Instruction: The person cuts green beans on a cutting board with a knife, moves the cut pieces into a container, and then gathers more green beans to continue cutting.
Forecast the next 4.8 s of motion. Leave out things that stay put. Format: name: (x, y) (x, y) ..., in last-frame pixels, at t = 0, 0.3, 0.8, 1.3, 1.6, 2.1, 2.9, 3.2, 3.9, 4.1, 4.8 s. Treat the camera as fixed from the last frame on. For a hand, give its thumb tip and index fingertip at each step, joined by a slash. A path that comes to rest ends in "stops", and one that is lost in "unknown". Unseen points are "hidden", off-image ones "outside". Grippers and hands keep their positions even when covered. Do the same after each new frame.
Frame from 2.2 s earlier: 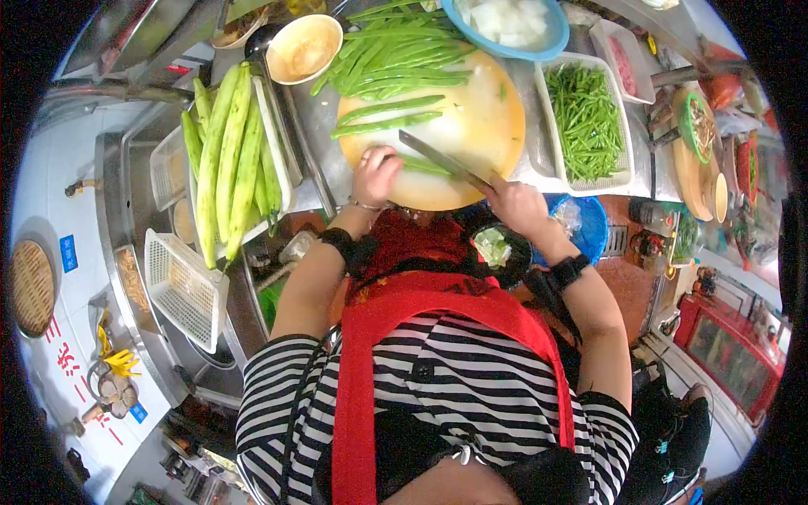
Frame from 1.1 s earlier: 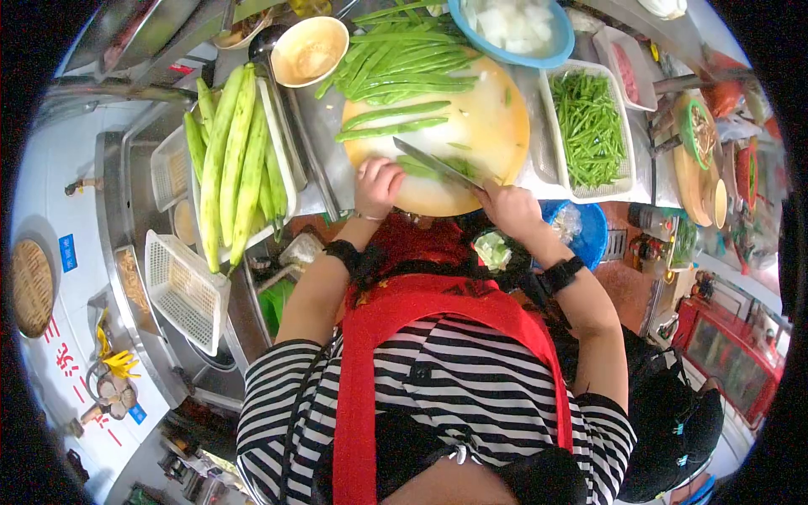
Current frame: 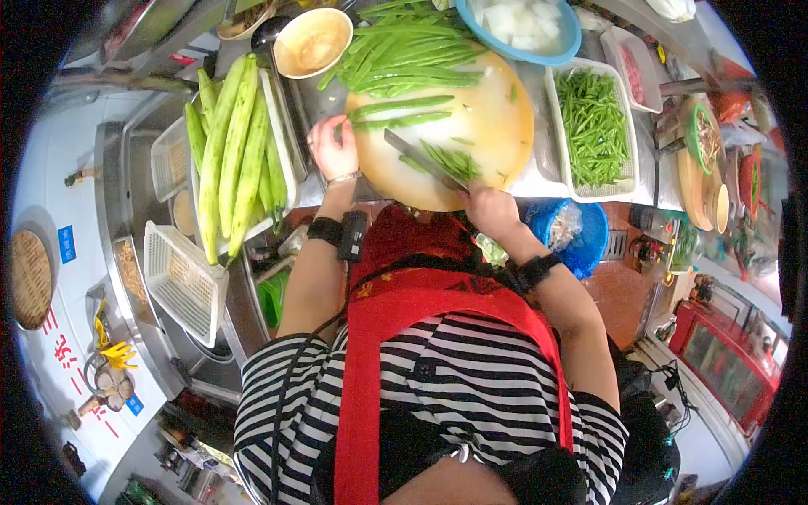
steel kitchen cleaver: (423, 160) (424, 160) (426, 158) (435, 163) (454, 157) (476, 146) (471, 150) (471, 151) (467, 158) (464, 158) (449, 158)
green beans, first batch: (444, 162) (444, 162) (444, 162) (451, 159) (466, 152) (489, 146) (478, 142) stops
green beans, second batch: (400, 114) (401, 112) (403, 111) (398, 111) (397, 116) (416, 156) stops
left hand: (348, 124)/(342, 117) (376, 126)/(373, 103) (375, 127)/(372, 107) (370, 129)/(366, 116) (367, 133)/(364, 122) (383, 157)/(395, 139) (403, 168)/(399, 158) (402, 150)/(397, 147) (396, 156)/(405, 144) (402, 158)/(409, 147) (395, 158)/(400, 150)
right hand: (462, 196)/(474, 194) (464, 194)/(476, 194) (466, 193)/(478, 192) (474, 198)/(486, 199) (488, 197)/(501, 199) (499, 190)/(512, 196) (501, 196)/(512, 199) (500, 195)/(512, 198) (503, 198)/(516, 198) (500, 194)/(513, 195) (489, 193)/(500, 190)

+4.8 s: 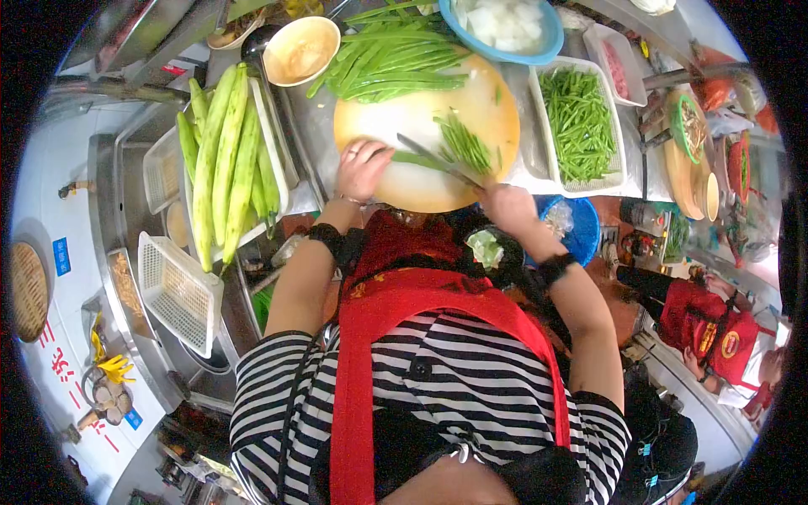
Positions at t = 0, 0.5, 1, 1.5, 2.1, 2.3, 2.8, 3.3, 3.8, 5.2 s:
steel kitchen cleaver: (438, 160) (438, 159) (423, 158) (409, 158) (403, 158) (403, 157) (391, 159) (510, 144) (535, 124) (452, 157)
green beans, first batch: (463, 143) (463, 143) (463, 143) (463, 143) (463, 143) (463, 143) (463, 143) (471, 149) (525, 115) hidden
green beans, second batch: (408, 158) (406, 160) (407, 160) (404, 159) (401, 157) (402, 158) (409, 156) (458, 138) (525, 110) hidden
left hand: (385, 162)/(390, 153) (382, 163)/(385, 154) (389, 166)/(391, 156) (382, 168)/(384, 161) (375, 165)/(374, 161) (376, 166)/(374, 164) (373, 169)/(370, 167) (482, 155)/(456, 120) (540, 130)/(539, 108) (393, 110)/(394, 97)
right hand: (478, 193)/(489, 190) (481, 192)/(494, 190) (466, 185)/(475, 180) (449, 189)/(464, 187) (443, 188)/(459, 186) (445, 189)/(460, 185) (433, 187)/(448, 185) (514, 191)/(512, 197) (518, 182)/(517, 182) (492, 201)/(497, 195)

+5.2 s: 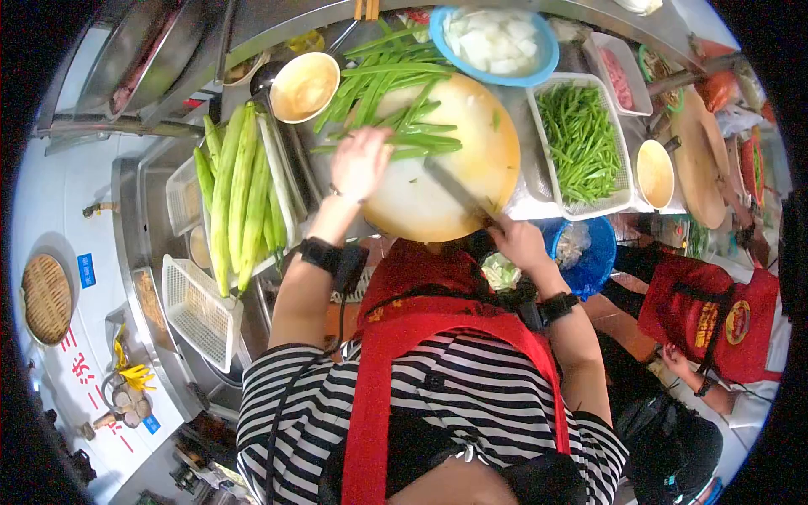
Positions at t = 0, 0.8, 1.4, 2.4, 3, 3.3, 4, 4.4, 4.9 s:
steel kitchen cleaver: (452, 187) (463, 182) (460, 191) (441, 192) (430, 194) (428, 193) (419, 195) (416, 196) (415, 205)
green beans, third batch: (407, 148) (419, 196) (418, 198) (413, 196) (420, 195) (430, 194) (439, 190) (439, 189) (446, 181)
left hand: (387, 147)/(387, 134) (406, 201)/(409, 192) (399, 206)/(405, 195) (378, 205)/(384, 195) (380, 208)/(383, 198) (393, 206)/(396, 198) (398, 208)/(399, 204) (395, 210)/(394, 206) (380, 151)/(370, 138)
right hand: (492, 229)/(498, 222) (498, 223)/(503, 212) (499, 228)/(503, 213) (486, 221)/(495, 219) (475, 221)/(485, 215) (476, 219)/(484, 215) (466, 220)/(477, 220) (466, 221)/(471, 218) (465, 232)/(476, 230)

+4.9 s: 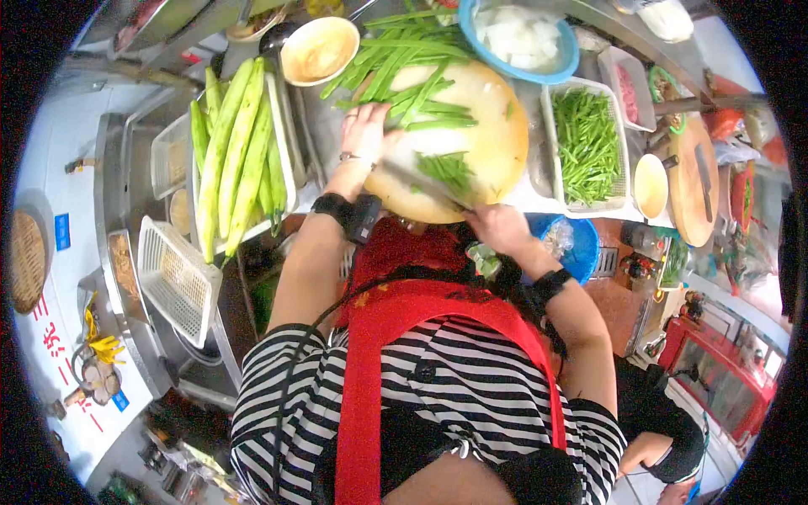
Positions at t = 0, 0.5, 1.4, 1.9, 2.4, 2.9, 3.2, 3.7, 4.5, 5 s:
steel kitchen cleaver: (420, 183) (430, 183) (471, 162) (470, 159) (467, 163) (458, 175) (451, 173) (452, 170) (447, 168) (435, 166)
green beans, third batch: (444, 169) (444, 169) (480, 148) stops
green beans, fourth batch: (398, 120) (412, 109) (421, 172) stops
left hand: (392, 124)/(384, 110) (388, 118)/(386, 101) (402, 174)/(399, 158) (401, 176)/(398, 159) (413, 185)/(419, 166) (413, 181)/(413, 173) (413, 181)/(415, 173) (396, 175)/(396, 163) (402, 174)/(408, 169) (390, 175)/(391, 168)
right hand: (469, 216)/(479, 215) (475, 222)/(481, 214) (496, 203)/(507, 205) (495, 203)/(506, 205) (497, 201)/(508, 202) (494, 208)/(505, 208) (491, 208)/(502, 207) (494, 203)/(504, 200) (490, 200)/(500, 200) (477, 193)/(488, 192)

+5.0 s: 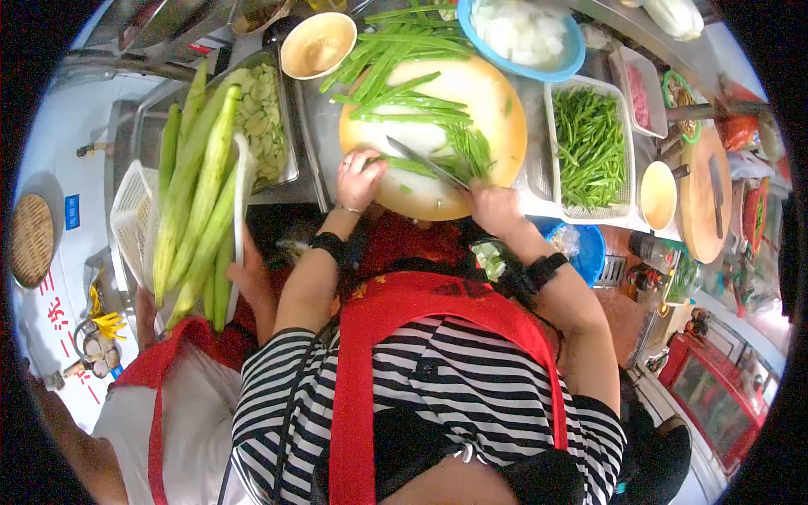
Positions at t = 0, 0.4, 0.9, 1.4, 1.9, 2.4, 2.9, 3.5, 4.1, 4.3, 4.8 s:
steel kitchen cleaver: (427, 163) (433, 165) (422, 162) (414, 166) (420, 166) (413, 169) (415, 188) (445, 163) (458, 154) stops
green beans, fourth batch: (414, 167) (416, 165) (417, 164) (416, 165) (416, 164) (429, 162) (429, 162) (449, 147) (464, 143) stops
green beans, fifth batch: hidden hidden hidden hidden (393, 96) (393, 96) (399, 96) (384, 97) (394, 159) (393, 161) (401, 161)
left hand: (382, 170)/(383, 163) (384, 173)/(393, 162) (394, 173)/(396, 168) (380, 172)/(379, 167) (388, 170)/(384, 166) (345, 134)/(341, 130) (388, 124)/(390, 99) (367, 126)/(363, 111) (365, 160)/(382, 146) (361, 161)/(379, 148) (393, 165)/(399, 150)
right hand: (468, 192)/(480, 192) (475, 193)/(484, 195) (465, 195)/(476, 194) (455, 200)/(466, 197) (461, 198)/(472, 197) (454, 197)/(468, 196) (452, 222)/(467, 219) (477, 203)/(492, 205) stops

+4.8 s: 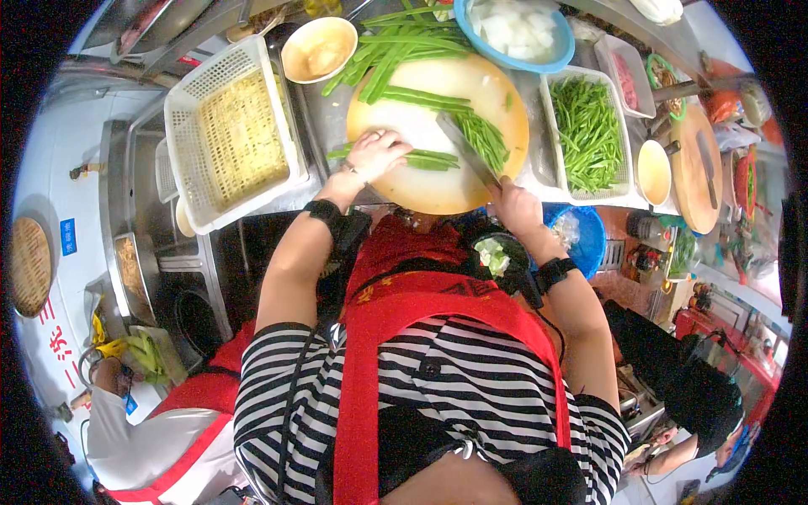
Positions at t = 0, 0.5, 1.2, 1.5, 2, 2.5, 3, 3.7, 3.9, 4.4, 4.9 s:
steel kitchen cleaver: (466, 148) (465, 148) (451, 156) (452, 155) (447, 155) (452, 153) (443, 152) (440, 151) (438, 154) stops
left hand: (403, 162)/(408, 148) (394, 156)/(406, 147) (382, 151)/(399, 148) (396, 155)/(407, 151) (387, 150)/(397, 147) (406, 156)/(416, 155) (406, 158)/(407, 156) (409, 153)/(408, 152) (404, 161)/(401, 159) (378, 166)/(376, 162) (400, 163)/(398, 160)
right hand: (491, 188)/(505, 191) (491, 187)/(504, 190) (489, 190)/(500, 190) (488, 188)/(501, 186) (485, 190)/(497, 187) (487, 188)/(500, 186) (476, 185)/(489, 187) (477, 186)/(492, 189) (474, 185)/(489, 186) (471, 192)/(485, 190) (474, 190)/(486, 183)

